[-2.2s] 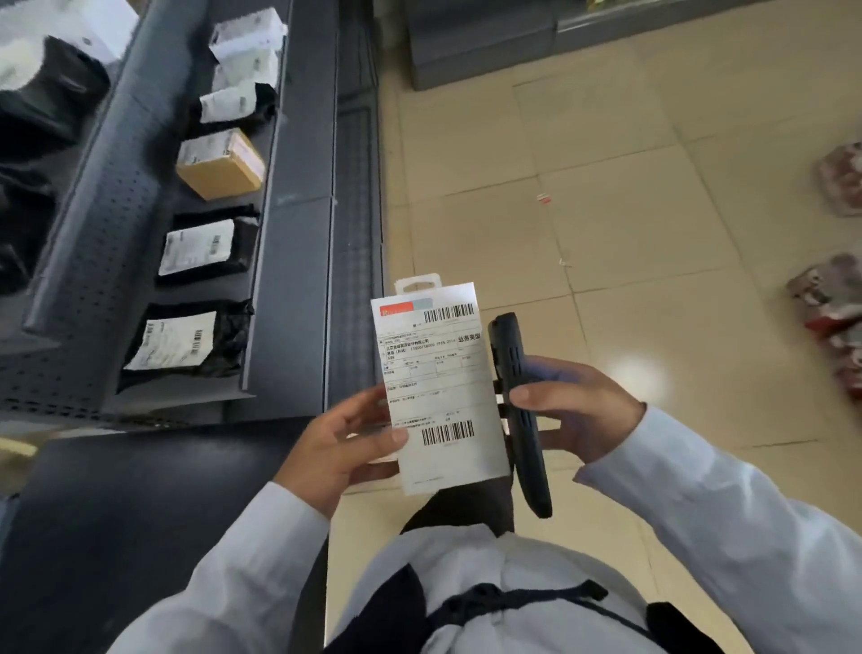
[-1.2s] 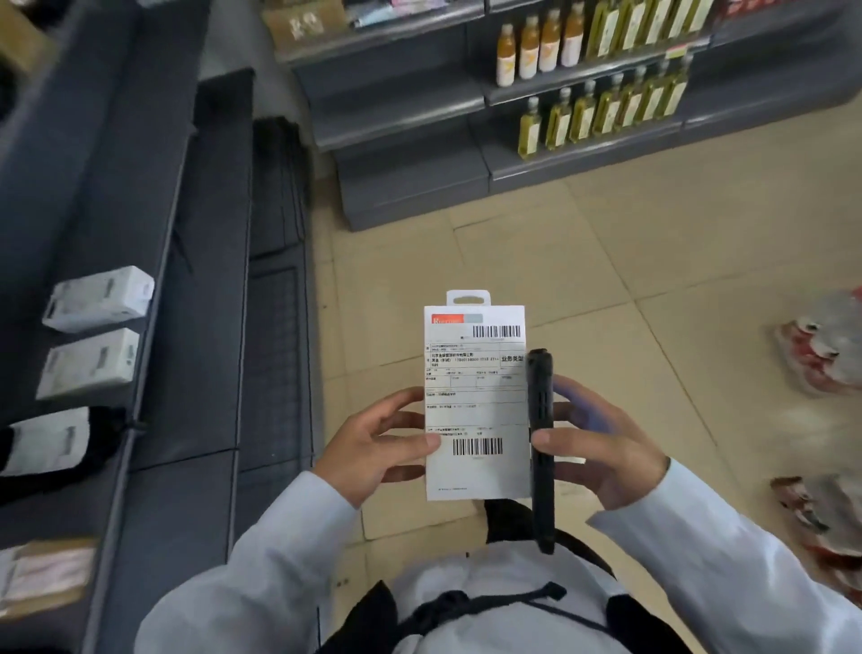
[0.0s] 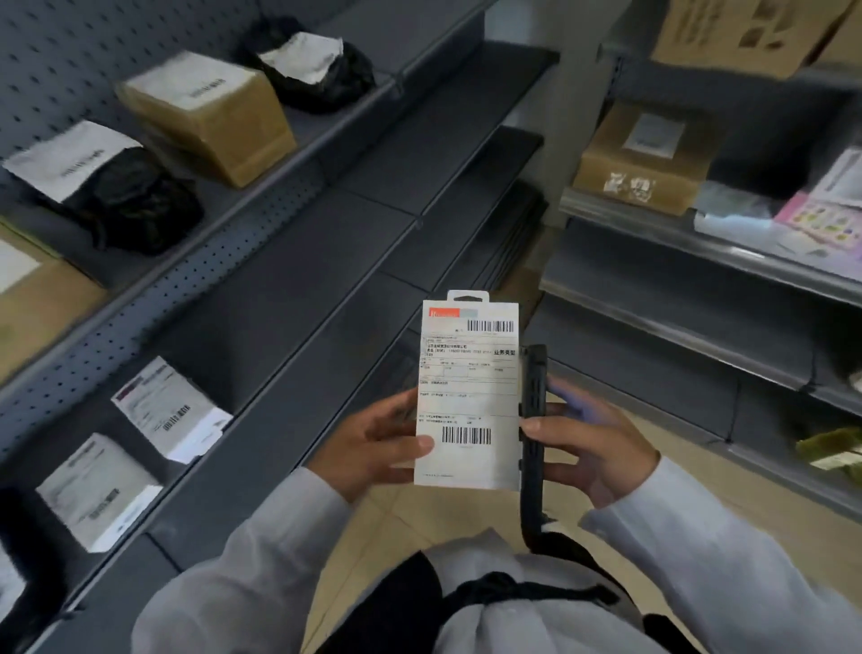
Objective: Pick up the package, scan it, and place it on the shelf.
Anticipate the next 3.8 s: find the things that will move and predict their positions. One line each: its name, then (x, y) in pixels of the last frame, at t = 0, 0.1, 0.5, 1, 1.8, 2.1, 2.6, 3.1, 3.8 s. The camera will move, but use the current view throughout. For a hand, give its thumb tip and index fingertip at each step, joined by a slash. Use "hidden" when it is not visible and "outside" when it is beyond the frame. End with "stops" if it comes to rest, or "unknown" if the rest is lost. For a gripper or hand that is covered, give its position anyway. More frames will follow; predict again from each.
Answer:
black handheld scanner: (533, 442) (540, 404) (513, 372) (386, 383) (288, 357) (285, 353) stops
white labeled box with hang tab: (469, 394) (471, 352) (430, 331) (290, 360) (201, 341) (208, 333) (208, 329) (212, 329) (204, 326)
left hand: (437, 451)/(435, 397) (443, 422)/(430, 381) (401, 407)/(388, 393) (322, 418)/(311, 402) (248, 388)/(240, 383) (246, 390)/(238, 379) (237, 378)/(234, 368) stops
right hand: (528, 438)/(509, 375) (535, 395)/(505, 348) (510, 356)/(459, 349) (361, 379)/(358, 364) (272, 354)/(274, 349) (271, 349)/(271, 344) (268, 344)/(270, 340) (271, 346)/(273, 344) (271, 344)/(279, 340)

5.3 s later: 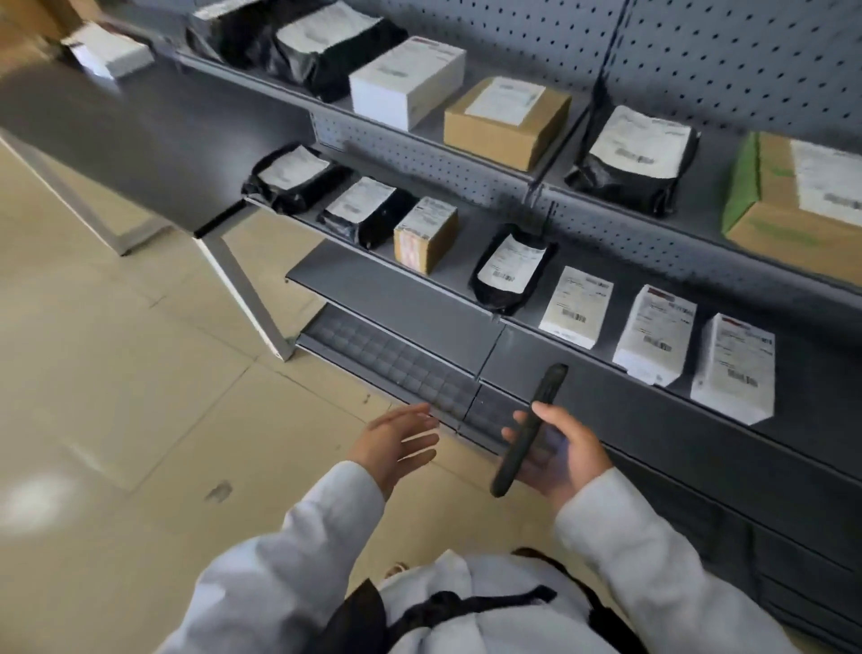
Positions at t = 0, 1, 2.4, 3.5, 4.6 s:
black handheld scanner: (529, 429) (147, 243) (5, 84) (63, 38) (64, 90)
white labeled box with hang tab: (121, 57) (121, 57) (121, 57) (121, 57) (95, 121)
left hand: (424, 421)/(434, 412) (40, 312)/(56, 305) outside (101, 56)/(92, 49) (63, 128)/(76, 108)
right hand: (528, 412)/(515, 410) (133, 229)/(140, 238) outside/(9, 80) (64, 28)/(77, 41) (70, 77)/(78, 87)

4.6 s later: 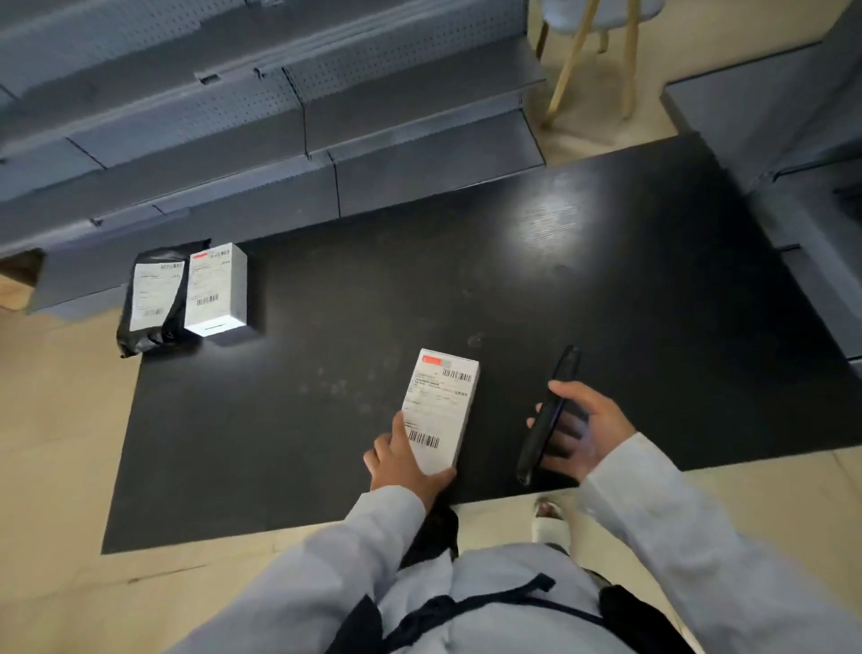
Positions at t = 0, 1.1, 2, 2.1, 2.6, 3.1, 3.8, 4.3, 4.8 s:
black handheld scanner: (548, 415) (416, 478) (492, 493) (527, 501) (784, 594) outside hidden hidden hidden
white labeled box with hang tab: (439, 409) (466, 413) (481, 414) (486, 416) (663, 443) outside outside outside outside
left hand: (455, 464)/(400, 415) (417, 450)/(432, 380) (437, 445)/(447, 368) (448, 448)/(463, 370) (645, 486)/(630, 406) outside outside outside outside
right hand: (542, 387)/(536, 389) (402, 424)/(426, 461) (512, 458)/(489, 471) (561, 470)/(524, 480) (840, 579)/(795, 556) outside unknown

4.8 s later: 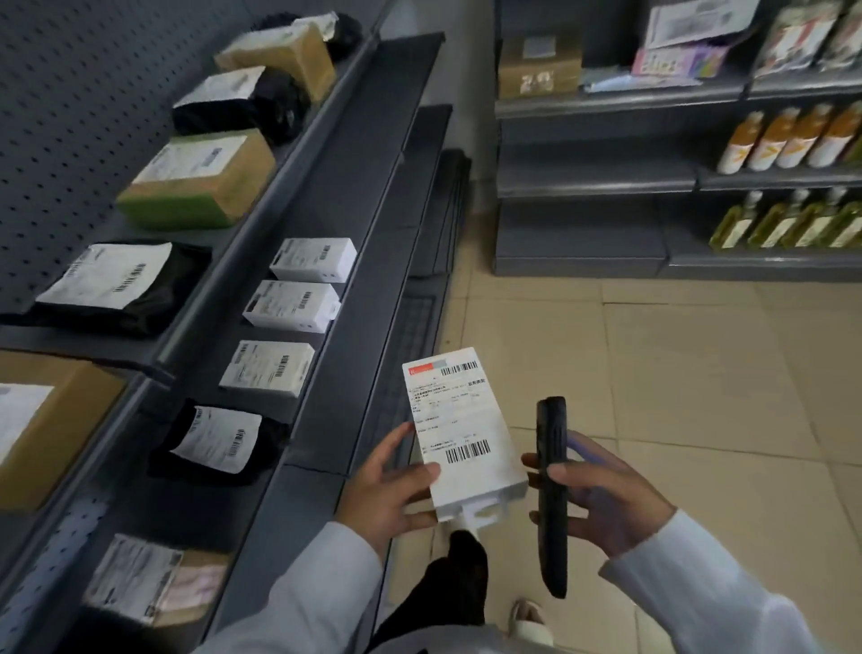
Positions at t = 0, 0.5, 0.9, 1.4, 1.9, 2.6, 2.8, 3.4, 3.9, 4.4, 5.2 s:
black handheld scanner: (552, 495) (491, 233) (451, 178) (422, 162) (407, 156) (369, 185) (369, 185) (373, 185) (430, 193) (407, 256) (332, 611)
white labeled box with hang tab: (462, 432) (445, 247) (415, 207) (383, 194) (377, 202) (340, 217) (340, 218) (337, 217) (333, 218) (333, 218) hidden
left hand: (438, 473)/(420, 426) (443, 274)/(400, 240) (416, 224)/(374, 202) (402, 197)/(361, 206) (391, 205)/(377, 214) (359, 232)/(345, 226) (360, 234)/(345, 228) (358, 236)/(343, 232) (429, 243)/(418, 246) (418, 311)/(408, 311) outside
right hand: (557, 486)/(526, 427) (485, 215)/(481, 221) (442, 161)/(441, 179) (409, 160)/(402, 162) (398, 160)/(393, 155) (362, 186)/(355, 183) (362, 185)/(357, 184) (365, 181)/(359, 185) (422, 194)/(415, 193) (401, 249)/(389, 278) (323, 637)/(321, 646)

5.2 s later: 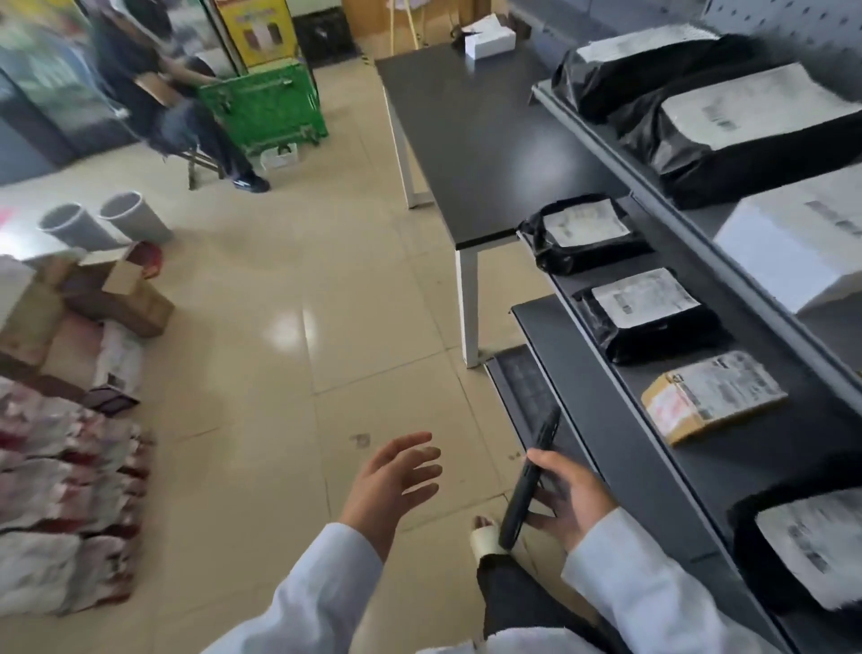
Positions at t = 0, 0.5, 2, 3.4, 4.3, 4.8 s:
black handheld scanner: (529, 477) (436, 276) (459, 72) (458, 65) (414, 88) (397, 77)
white labeled box: (490, 43) (490, 43) (490, 43) (452, 92) (445, 119) (443, 115)
left hand: (428, 457)/(434, 440) (352, 301)/(359, 294) (418, 71)/(421, 69) (434, 102)/(454, 83) (423, 111)/(459, 107) (423, 111)/(459, 106)
right hand: (520, 459)/(522, 451) (431, 261)/(434, 261) (463, 65)/(465, 68) (462, 59)/(463, 65) (430, 73)/(421, 95) (413, 65)/(404, 85)

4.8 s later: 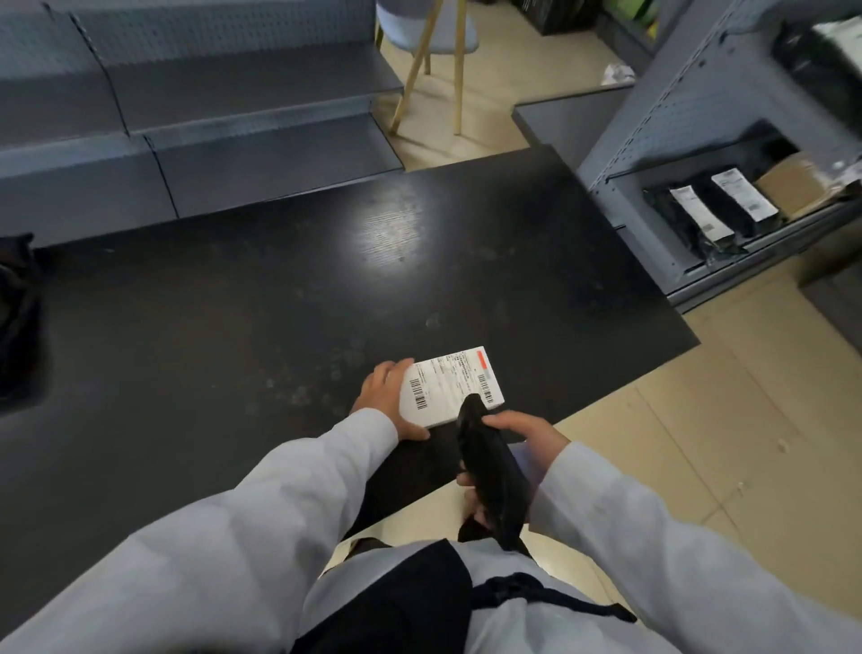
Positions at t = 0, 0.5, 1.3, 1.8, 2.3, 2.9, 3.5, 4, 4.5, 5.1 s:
black handheld scanner: (490, 469) (455, 481) (485, 469) (477, 456) (746, 425) outside outside outside outside outside
white labeled box: (450, 387) (451, 389) (454, 397) (486, 406) (831, 359) outside outside outside outside outside
left hand: (428, 434)/(408, 361) (442, 422)/(419, 375) (437, 449)/(403, 385) (459, 464)/(422, 434) (679, 402)/(655, 363) outside outside outside outside outside
right hand: (482, 421)/(469, 461) (442, 439)/(432, 470) (473, 432)/(483, 446) (472, 432)/(479, 434) (778, 415)/(734, 389) outside outside outside outside outside

